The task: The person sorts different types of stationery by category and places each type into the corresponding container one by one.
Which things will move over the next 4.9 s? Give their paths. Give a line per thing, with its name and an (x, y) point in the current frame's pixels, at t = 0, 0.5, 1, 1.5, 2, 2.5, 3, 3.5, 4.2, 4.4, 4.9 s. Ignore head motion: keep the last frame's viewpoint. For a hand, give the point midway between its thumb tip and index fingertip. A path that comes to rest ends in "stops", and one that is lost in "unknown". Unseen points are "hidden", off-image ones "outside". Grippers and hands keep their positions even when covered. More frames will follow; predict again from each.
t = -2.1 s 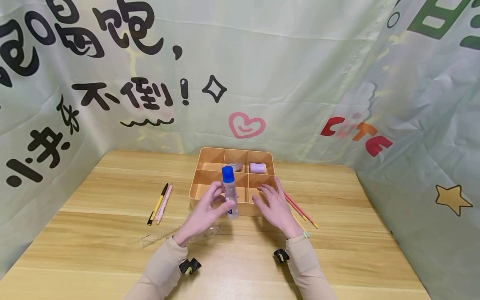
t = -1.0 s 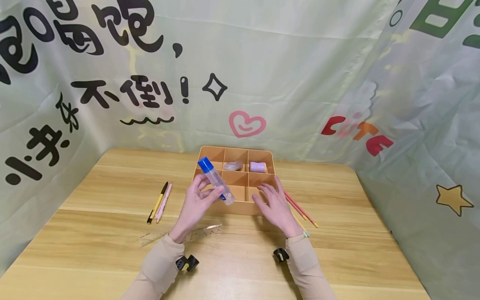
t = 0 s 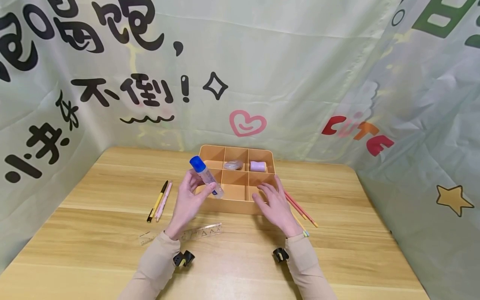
clear glue bottle with blue cap: (207, 177) (206, 177) (207, 178) (207, 178) (206, 179) (204, 180) (202, 179) (201, 179) (203, 184) (204, 187) (203, 189)
left hand: (213, 177) (213, 177) (214, 178) (214, 179) (213, 179) (212, 178) (210, 179) (206, 178) (207, 185) (209, 188) (210, 190)

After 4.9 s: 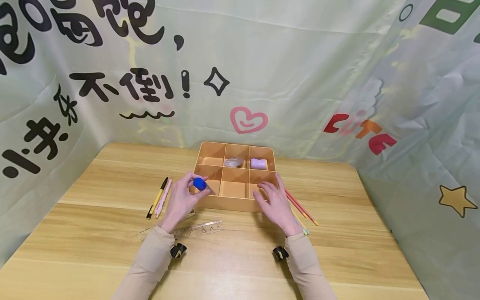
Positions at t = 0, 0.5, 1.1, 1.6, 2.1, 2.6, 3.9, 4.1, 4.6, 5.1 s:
left hand: (211, 187) (209, 182) (208, 185) (212, 187) (209, 184) (188, 173) (177, 169) (179, 170) (176, 170) (170, 174)

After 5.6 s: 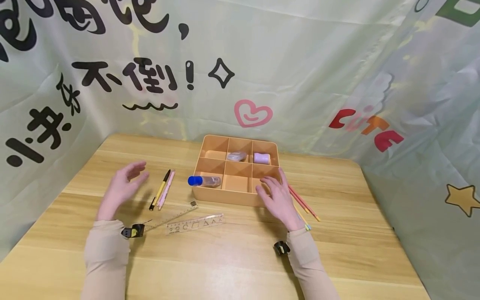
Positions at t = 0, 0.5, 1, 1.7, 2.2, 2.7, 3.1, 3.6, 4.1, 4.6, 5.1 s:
yellow and black pen: (160, 190) (160, 190) (160, 190) (160, 190) (161, 190) (159, 188) (157, 183) (155, 173) (146, 168) (142, 164) (140, 160)
left hand: (150, 168) (156, 178) (159, 187) (159, 193) (158, 195) (156, 196) (155, 192) (153, 184) (147, 178) (145, 173) (143, 168)

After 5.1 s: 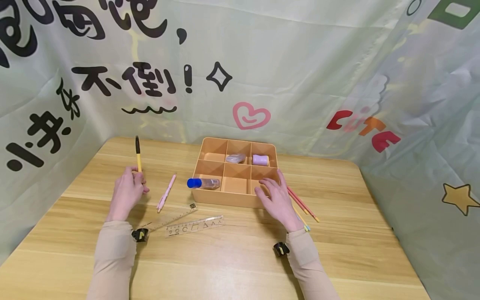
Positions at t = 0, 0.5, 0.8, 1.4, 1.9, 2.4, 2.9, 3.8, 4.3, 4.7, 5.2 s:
yellow and black pen: (139, 160) (140, 156) (141, 154) (143, 152) (151, 154) (157, 155) (163, 157) (172, 160) stops
left hand: (142, 171) (143, 167) (142, 165) (143, 161) (150, 161) (155, 159) (161, 160) (170, 162) stops

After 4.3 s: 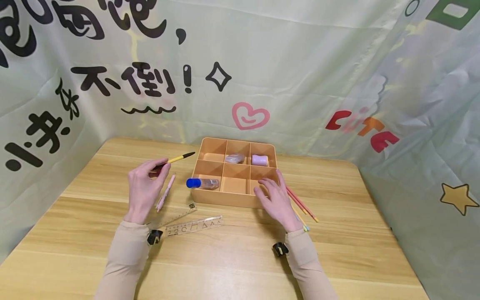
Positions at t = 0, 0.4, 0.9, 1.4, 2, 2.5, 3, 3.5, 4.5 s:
yellow and black pen: (173, 161) (173, 161) (172, 162) (174, 163) (176, 163) (176, 162) (185, 156) (193, 157) (209, 156)
left hand: (171, 162) (172, 162) (170, 164) (172, 165) (174, 164) (174, 163) (185, 157) (194, 157) (170, 182)

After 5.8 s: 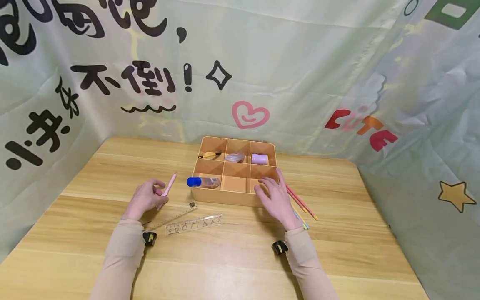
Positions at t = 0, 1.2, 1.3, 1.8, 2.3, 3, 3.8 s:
pink pen: (167, 192) (168, 188) (167, 187) (166, 183) (164, 178) (162, 166) (159, 155)
left hand: (169, 194) (167, 195) (166, 194) (165, 191) (164, 188) (164, 176) (163, 165)

